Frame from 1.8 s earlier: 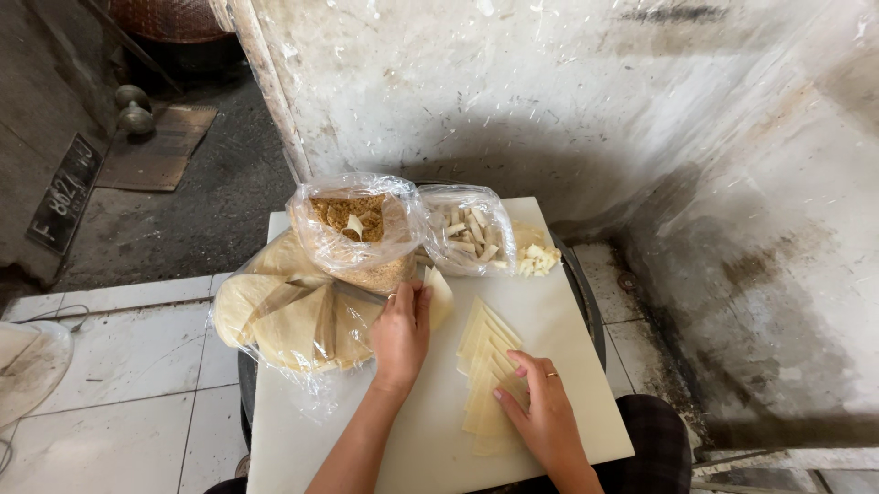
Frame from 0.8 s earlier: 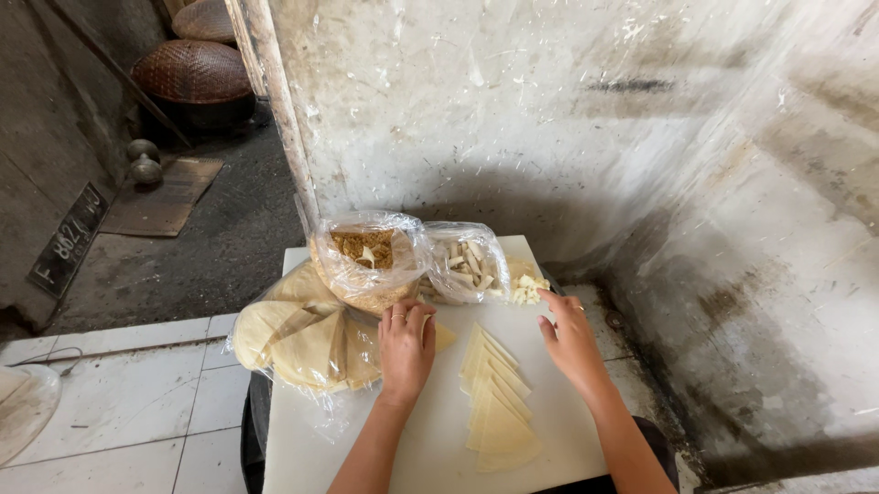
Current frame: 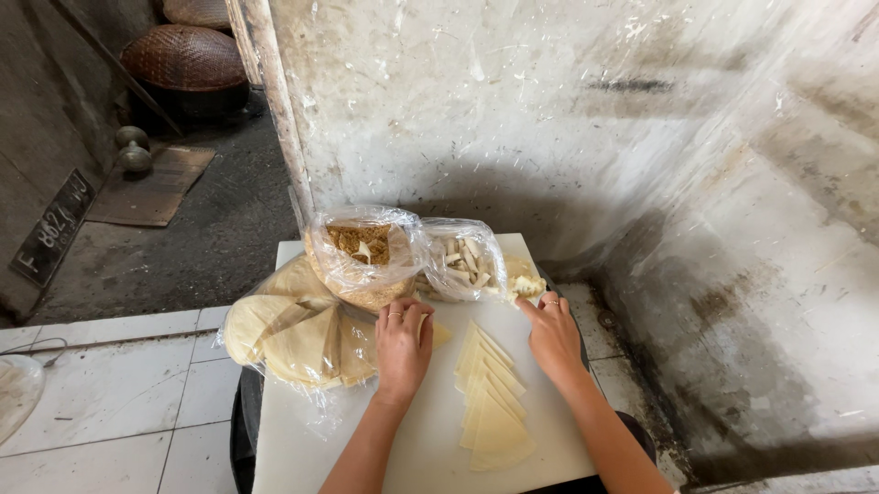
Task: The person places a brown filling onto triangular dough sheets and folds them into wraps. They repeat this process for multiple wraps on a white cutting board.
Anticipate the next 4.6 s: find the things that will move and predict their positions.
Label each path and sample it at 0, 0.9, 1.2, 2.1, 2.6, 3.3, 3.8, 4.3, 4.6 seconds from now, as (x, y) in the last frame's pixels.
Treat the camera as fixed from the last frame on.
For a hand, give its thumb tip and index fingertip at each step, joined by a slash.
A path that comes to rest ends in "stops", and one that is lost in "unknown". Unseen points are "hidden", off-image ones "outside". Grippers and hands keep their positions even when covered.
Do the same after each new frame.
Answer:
curled triangular dough sheet: (438, 332) (440, 334) (441, 335) (413, 327) stops
small dab of pale paste: hidden hidden (520, 292) (537, 300) (502, 408) (495, 408) stops
left hand: (428, 319)/(428, 311) (428, 319)/(427, 312) (428, 322)/(428, 314) (474, 355)/(456, 319) (492, 431)/(459, 328) (499, 449)/(460, 343) stops
right hand: (544, 325)/(519, 303) (541, 324)/(517, 296) (535, 327)/(511, 302) (548, 322)/(539, 302) (542, 407)/(504, 409) (536, 449)/(506, 404) (559, 434)/(509, 402) (550, 432)/(502, 398) (549, 405)/(497, 395)

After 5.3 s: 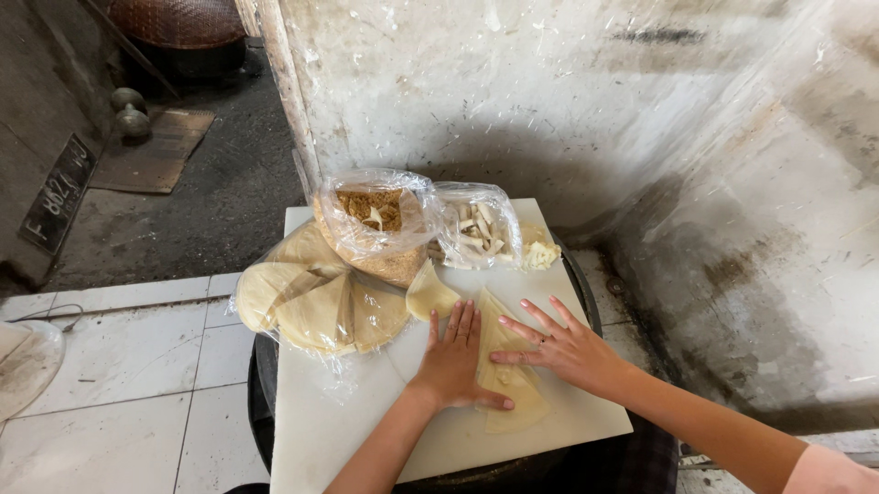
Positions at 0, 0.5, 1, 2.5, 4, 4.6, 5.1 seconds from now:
triangular dough sheet: hidden hidden hidden hidden hidden (524, 341) (558, 338)
right hand: (545, 345)/(490, 359) (541, 324)/(484, 335) (536, 308)/(478, 315) (540, 307)/(500, 287) (543, 388)/(498, 364) (583, 373)/(533, 325) (610, 373)/(573, 326)

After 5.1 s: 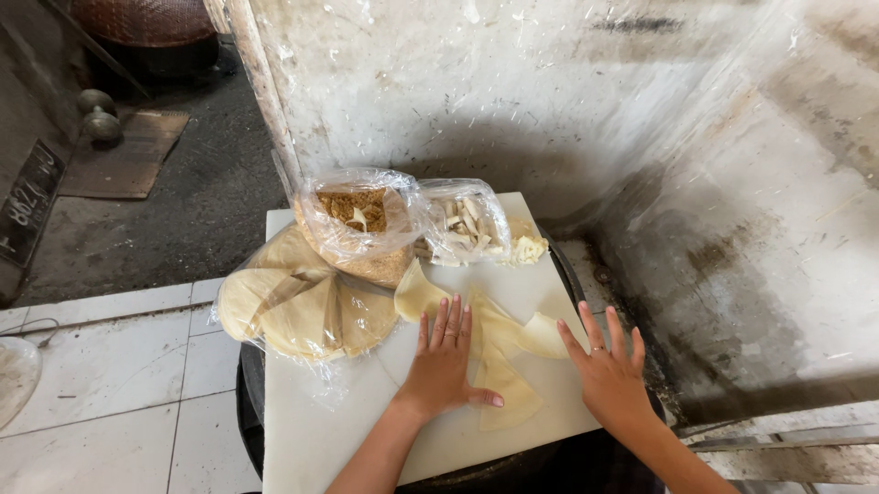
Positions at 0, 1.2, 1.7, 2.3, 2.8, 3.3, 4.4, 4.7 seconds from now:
triangular dough sheet: (544, 333) (555, 390) stops
triangular dough sheet: hidden hidden hidden hidden (496, 331) (503, 333) (512, 316) (524, 310)
triangular dough sheet: hidden hidden hidden hidden hidden (477, 349) (464, 358) (435, 374)
left hand: (502, 408)/(461, 309) (511, 388)/(502, 354) (464, 367)/(460, 338) (466, 365)/(462, 338) (465, 366)/(462, 347) (465, 366)/(459, 352) (440, 355)/(433, 349) (399, 377)/(391, 365)
right hand: (598, 365)/(560, 320) (563, 362)/(518, 332) (519, 318)/(463, 298) (523, 311)/(477, 290) (549, 344)/(516, 332) (551, 342)/(534, 346) (533, 296)/(541, 259) (543, 293)/(549, 261)

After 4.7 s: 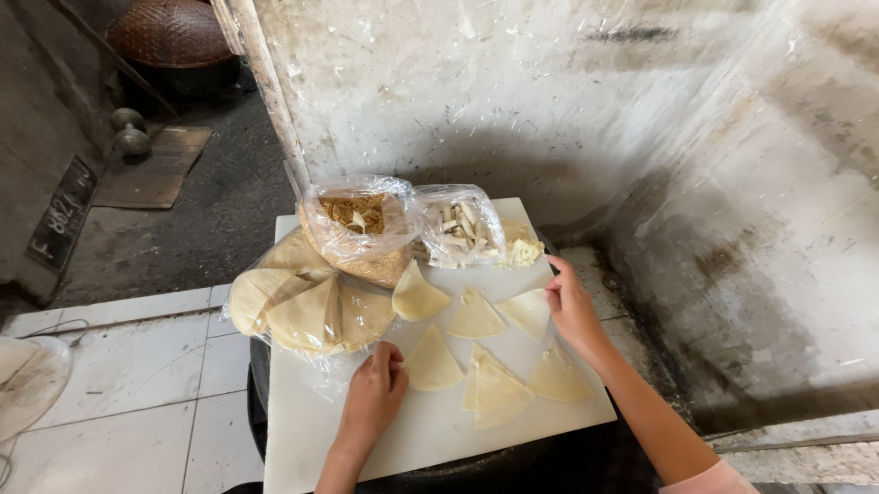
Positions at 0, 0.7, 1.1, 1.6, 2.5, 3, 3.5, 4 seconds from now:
triangular dough sheet: (431, 362) (407, 370) stops
left hand: (403, 371)/(394, 360) (437, 376)/(430, 347) (481, 367)/(460, 325) (481, 372)/(457, 330) (480, 374)/(461, 344) (479, 374)/(461, 347) (439, 424)/(434, 403) (414, 404)/(402, 379)
right hand: (546, 293)/(551, 261) (509, 318)/(473, 297) (517, 318)/(475, 294) (503, 330)/(468, 301) (521, 321)/(492, 307) (502, 312)/(470, 298) (476, 357)/(437, 343) (468, 364)/(445, 349)

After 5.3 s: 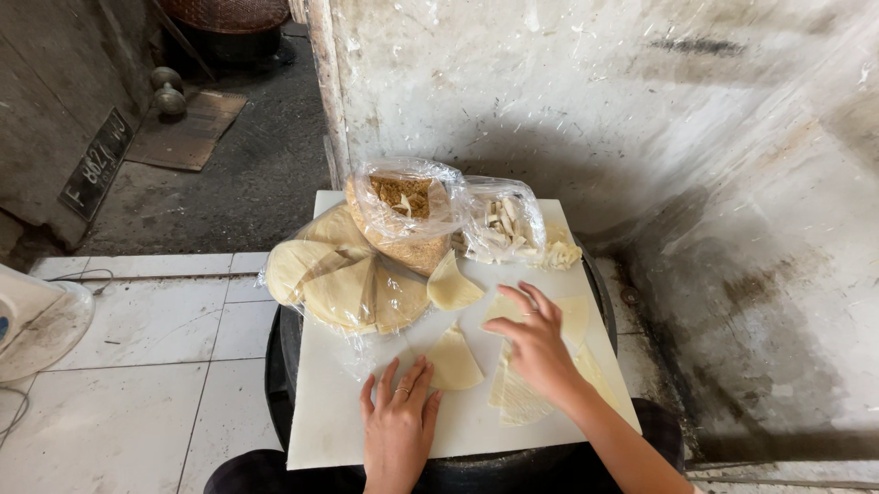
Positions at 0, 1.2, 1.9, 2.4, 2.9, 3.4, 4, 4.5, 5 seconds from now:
triangular dough sheet: (521, 395) (521, 395) (514, 374) (540, 354) (522, 372) (503, 384) stops
triangular dough sheet: hidden hidden (511, 404) (503, 411) (485, 412) stops
left hand: (437, 393)/(427, 365) (507, 424)/(504, 394) (502, 428)/(491, 387) (472, 450)/(465, 412) (456, 453)/(448, 418) (443, 442)/(436, 423) (414, 435)/(413, 425) (396, 399)/(378, 394) (227, 247)/(225, 250)
right hand: (519, 342)/(487, 331) (556, 429)/(534, 406) (521, 415)/(517, 384) (565, 343)/(574, 312) (534, 414)/(530, 386) (482, 433)/(481, 416) (473, 432)/(478, 410) (476, 417)/(486, 394) (454, 251)/(450, 240)

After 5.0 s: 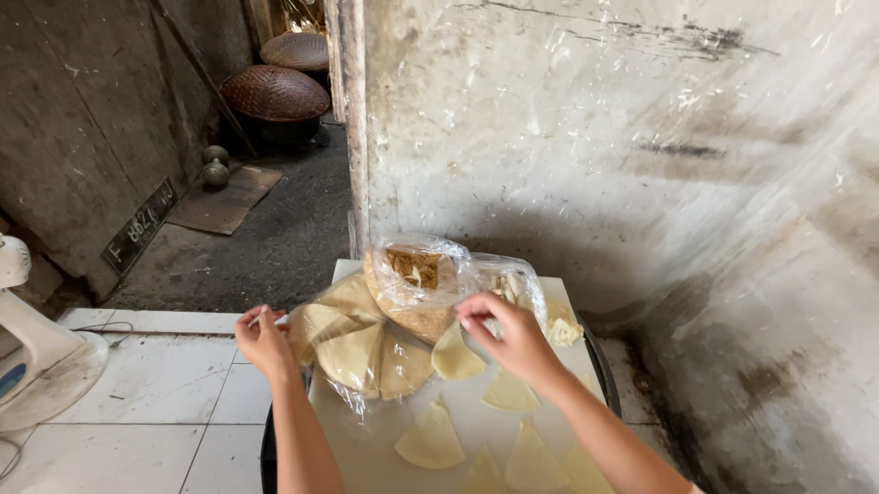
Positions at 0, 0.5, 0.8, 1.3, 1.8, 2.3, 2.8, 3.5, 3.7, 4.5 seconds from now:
small pale scoop piece: (413, 274) (413, 266) (412, 261) (411, 253) (440, 224) (424, 275) (414, 253) (418, 254) (421, 256) hidden
right hand: (466, 325)/(463, 315) (402, 263)/(391, 255) (414, 260)/(398, 240) (413, 254)/(404, 240) (443, 235)/(437, 210) (431, 268)/(421, 255) (429, 256)/(423, 244) (435, 257)/(434, 240) (436, 258)/(437, 236) (438, 274)/(427, 259)

